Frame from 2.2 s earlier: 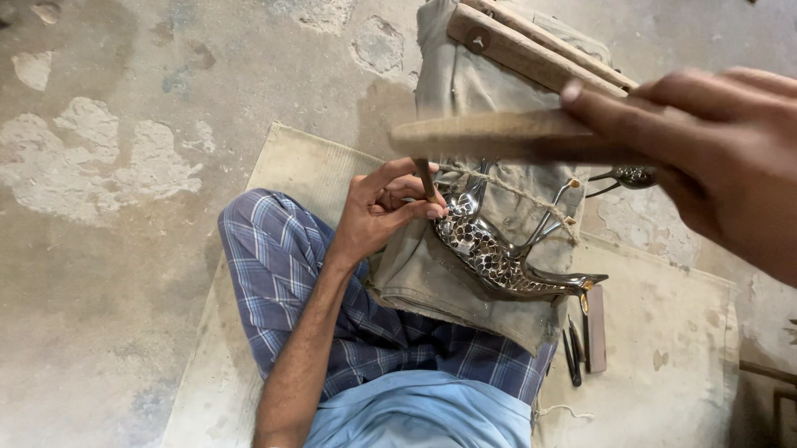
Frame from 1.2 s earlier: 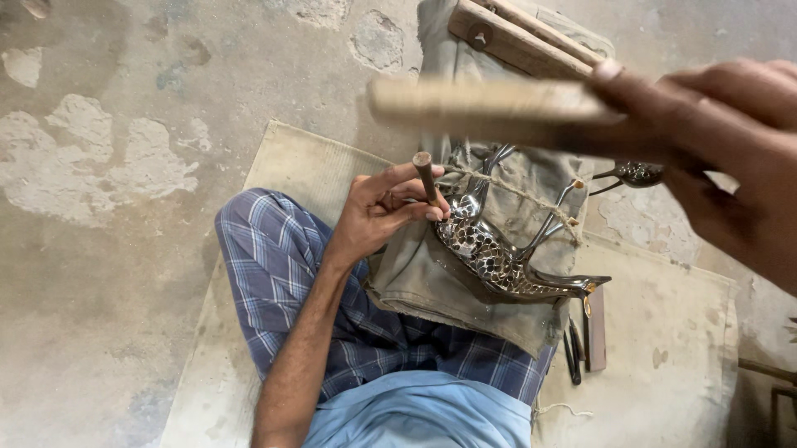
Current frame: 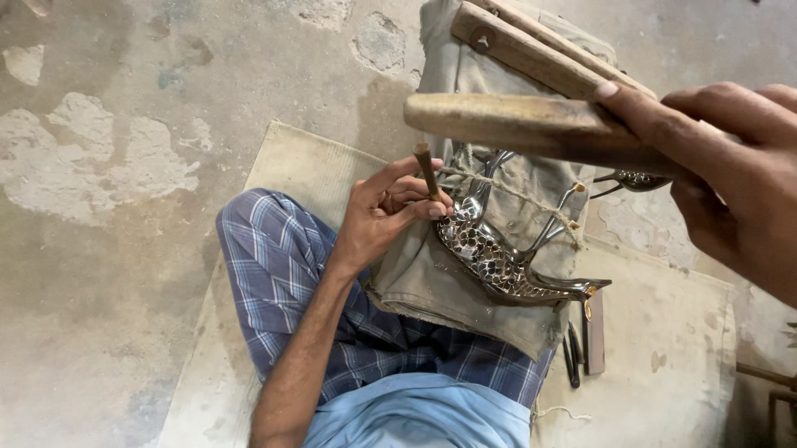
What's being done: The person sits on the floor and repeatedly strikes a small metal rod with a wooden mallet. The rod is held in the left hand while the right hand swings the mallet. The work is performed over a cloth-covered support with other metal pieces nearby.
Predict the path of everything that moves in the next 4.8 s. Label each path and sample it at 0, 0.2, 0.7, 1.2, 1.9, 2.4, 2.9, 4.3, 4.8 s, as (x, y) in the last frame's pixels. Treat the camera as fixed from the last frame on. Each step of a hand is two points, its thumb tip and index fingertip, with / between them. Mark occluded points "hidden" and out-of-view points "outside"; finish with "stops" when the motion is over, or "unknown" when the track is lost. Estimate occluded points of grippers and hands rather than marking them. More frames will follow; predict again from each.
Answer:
flat wooden mallet: (560, 129) (565, 92) (582, 152) (621, 334) (700, 277) (684, 278) (675, 262) (686, 239) (689, 223)
small metal rod (chisel): (430, 174) (433, 172) (414, 159) (445, 204) (491, 210) (527, 224) (520, 226) (523, 210) (524, 211)
left hand: (436, 210)/(436, 159) (439, 209)/(437, 158) (430, 185)/(422, 143) (445, 245)/(451, 184) (485, 245)/(499, 195) (506, 241)/(536, 211) (506, 240)/(528, 215) (508, 230)/(534, 197) (507, 230)/(535, 195)
right hand: (678, 164)/(612, 92) (679, 152)/(641, 54) (678, 182)/(643, 117) (606, 376)/(593, 328) (656, 300)/(666, 283) (650, 322)/(676, 293) (696, 310)/(755, 253) (736, 301)/(763, 240) (725, 306)/(770, 231)

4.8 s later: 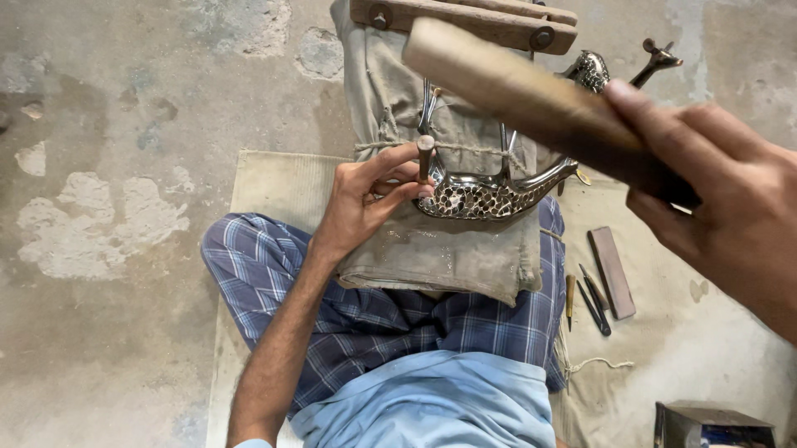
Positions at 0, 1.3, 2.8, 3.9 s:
flat wooden mallet: (554, 115) (604, 180) (593, 220) (623, 181)
small metal rod (chisel): (425, 163) (437, 173) (470, 177) (470, 179)
left hand: (419, 187)/(424, 145) (425, 196)/(437, 160) (448, 204)/(472, 166) (444, 203)/(467, 167)
right hand: (634, 187)/(620, 89) (620, 236)/(646, 177) (578, 278)/(615, 233) (603, 243)/(637, 190)

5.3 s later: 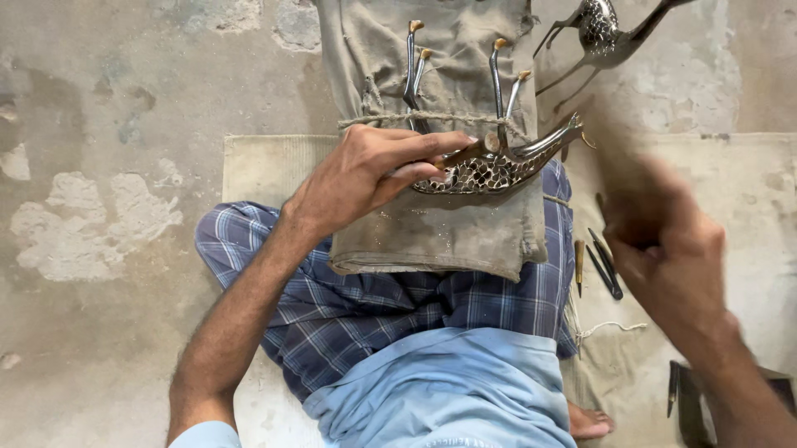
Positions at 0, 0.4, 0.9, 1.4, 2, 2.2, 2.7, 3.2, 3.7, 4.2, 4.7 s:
flat wooden mallet: (623, 174) (642, 172) (621, 250) (608, 230) (550, 205) (567, 190) (651, 200) (600, 213) (619, 203) (614, 207) (544, 231)
small metal rod (chisel): (467, 152) (463, 155) (472, 164) (469, 193) (475, 173) (480, 167) (477, 176) (476, 177) (478, 172) (473, 171) (477, 179)
left hand: (439, 180)/(467, 139) (439, 179)/(463, 142) (444, 190)/(474, 152) (417, 176)/(474, 174) (442, 178)/(488, 159) (442, 189)/(479, 154) (441, 199)/(477, 166) (433, 191)/(473, 167) (430, 176)/(474, 159) (429, 187)/(472, 162) (432, 184)/(474, 169)
right hand: (603, 205)/(634, 170) (616, 211)/(641, 161) (541, 268)/(557, 249) (549, 247)/(564, 244) (550, 243)/(574, 230) (548, 255)/(584, 224) (565, 247)/(599, 233) (564, 255)/(599, 232) (559, 257)/(587, 233) (548, 261)/(572, 235) (545, 271)/(573, 249)

